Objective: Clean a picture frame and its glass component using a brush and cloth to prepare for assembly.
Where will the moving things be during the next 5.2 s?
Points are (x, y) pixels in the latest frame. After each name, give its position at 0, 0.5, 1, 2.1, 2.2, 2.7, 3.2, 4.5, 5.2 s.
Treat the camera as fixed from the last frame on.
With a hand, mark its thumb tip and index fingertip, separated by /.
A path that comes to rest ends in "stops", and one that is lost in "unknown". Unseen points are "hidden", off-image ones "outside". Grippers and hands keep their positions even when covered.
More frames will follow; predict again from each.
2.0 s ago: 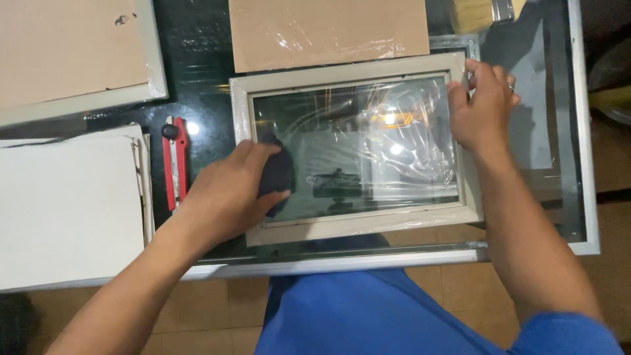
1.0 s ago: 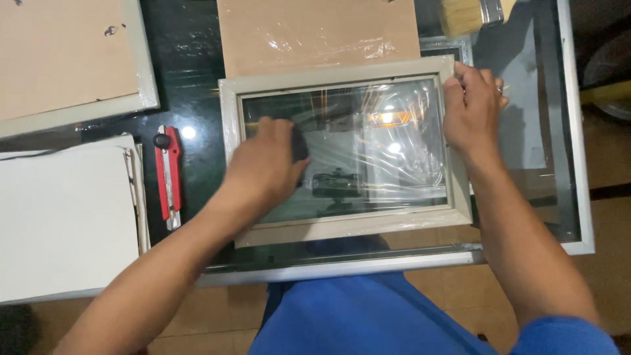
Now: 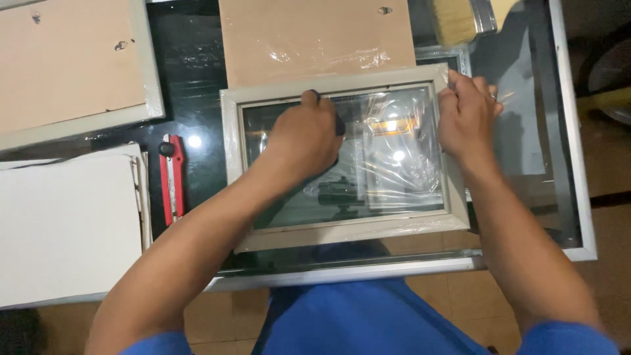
dark navy cloth: (332, 120) (430, 101) (427, 98) (434, 144) (440, 158) (456, 189) (307, 215) (254, 169) (266, 160)
left hand: (332, 136)/(319, 114) (415, 111)/(416, 86) (414, 122)/(421, 83) (417, 192)/(410, 172) (418, 206)/(419, 183) (412, 210)/(433, 208) (281, 224)/(304, 223) (234, 101)/(230, 86) (235, 103)/(233, 89)
right hand: (442, 93)/(445, 77) (441, 96)/(443, 78) (442, 95)/(443, 78) (449, 92)/(449, 75) (448, 93)/(449, 75) (445, 95)/(446, 76) (446, 94)/(446, 75) (264, 191)/(251, 159) (271, 166)/(258, 133)

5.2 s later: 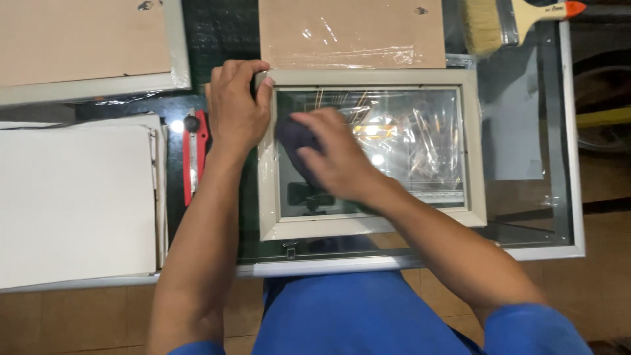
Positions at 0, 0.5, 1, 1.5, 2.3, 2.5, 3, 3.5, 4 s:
dark navy cloth: (299, 146) (301, 111) (397, 115) (289, 150) (353, 105) (422, 106) (456, 200) (284, 193) (378, 117)
right hand: (304, 153)/(293, 117) (299, 140)/(295, 99) (390, 130)/(403, 97) (306, 161)/(275, 139) (353, 125)/(346, 98) (420, 121)/(418, 100) (465, 207)/(451, 194) (290, 216)/(281, 199) (371, 131)/(376, 110)

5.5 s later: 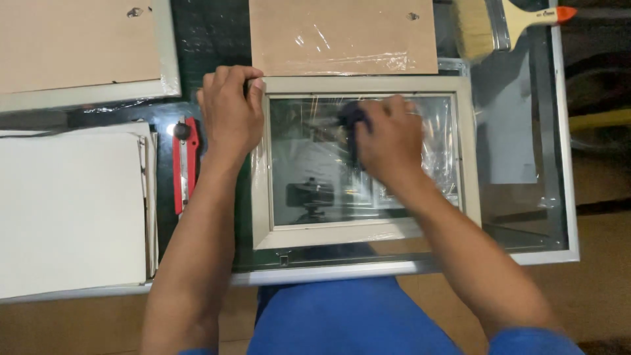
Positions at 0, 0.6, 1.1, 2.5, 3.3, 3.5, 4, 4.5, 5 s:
dark navy cloth: (354, 123) (323, 123) (278, 142) (291, 191) (440, 138) (455, 195) (295, 187) (377, 178) (405, 154)
right hand: (363, 124)/(361, 106) (327, 130)/(324, 111) (280, 160)/(274, 134) (301, 205)/(288, 193) (447, 131)/(439, 112) (458, 203)/(442, 187) (287, 216)/(272, 206) (364, 195)/(363, 182) (405, 147)/(407, 130)

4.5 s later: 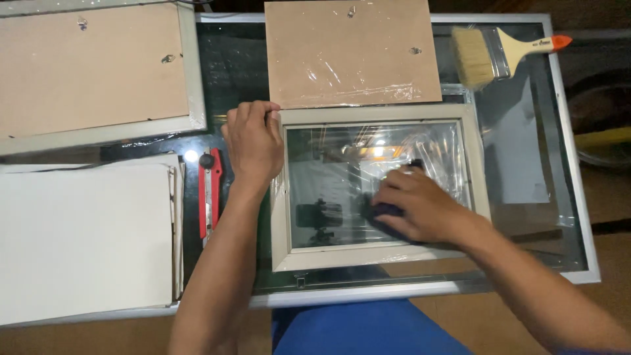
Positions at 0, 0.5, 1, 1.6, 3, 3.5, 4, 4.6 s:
dark navy cloth: (391, 202) (418, 178) (318, 174) (298, 158) (329, 166) (340, 152) (424, 149) (443, 145)
right hand: (379, 219)/(378, 205) (418, 171)/(418, 155) (310, 170)/(308, 160) (291, 159)/(294, 148) (323, 174)/(320, 150) (315, 177)/(317, 146) (400, 162)/(415, 136) (429, 157)/(437, 132)

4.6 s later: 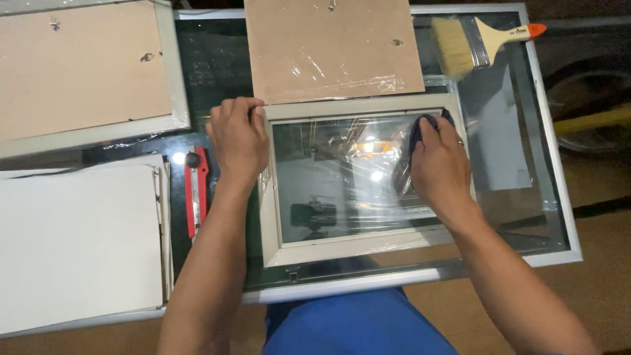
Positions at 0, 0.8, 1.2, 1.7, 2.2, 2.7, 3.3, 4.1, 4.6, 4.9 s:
dark navy cloth: (426, 134) (328, 136) (424, 137) (361, 138) (292, 142) (323, 141) (329, 153) (283, 135) (299, 224) (286, 129)
right hand: (413, 147)/(419, 122) (312, 172)/(312, 137) (415, 156)/(422, 126) (360, 158)/(357, 128) (287, 169)/(277, 142) (311, 173)/(306, 142) (323, 183)/(320, 150) (288, 158)/(280, 125) (326, 255)/(290, 238) (292, 154)/(270, 132)

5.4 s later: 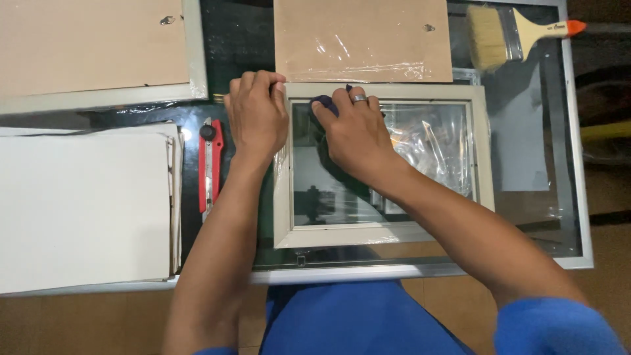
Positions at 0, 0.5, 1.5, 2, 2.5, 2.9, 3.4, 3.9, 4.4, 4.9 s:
dark navy cloth: (328, 108) (464, 115) (494, 225) (386, 202) (373, 174) (309, 150) (341, 133) (346, 214) (527, 151) (527, 151)
left hand: (282, 86)/(282, 86) (286, 88)/(287, 87) (298, 93)/(284, 86) (294, 92)/(281, 87) (296, 89)/(280, 84) (291, 85)/(277, 81) (282, 83)/(285, 81) (279, 83)/(285, 78) (278, 88)/(279, 80) (285, 92)/(283, 82)
right hand: (322, 117)/(318, 110) (467, 132)/(456, 116) (487, 216)/(476, 214) (389, 212)/(376, 208) (381, 169)/(373, 158) (301, 179)/(295, 144) (345, 139)/(345, 115) (342, 218)/(324, 204) (587, 65)/(575, 80) (501, 33)/(516, 42)

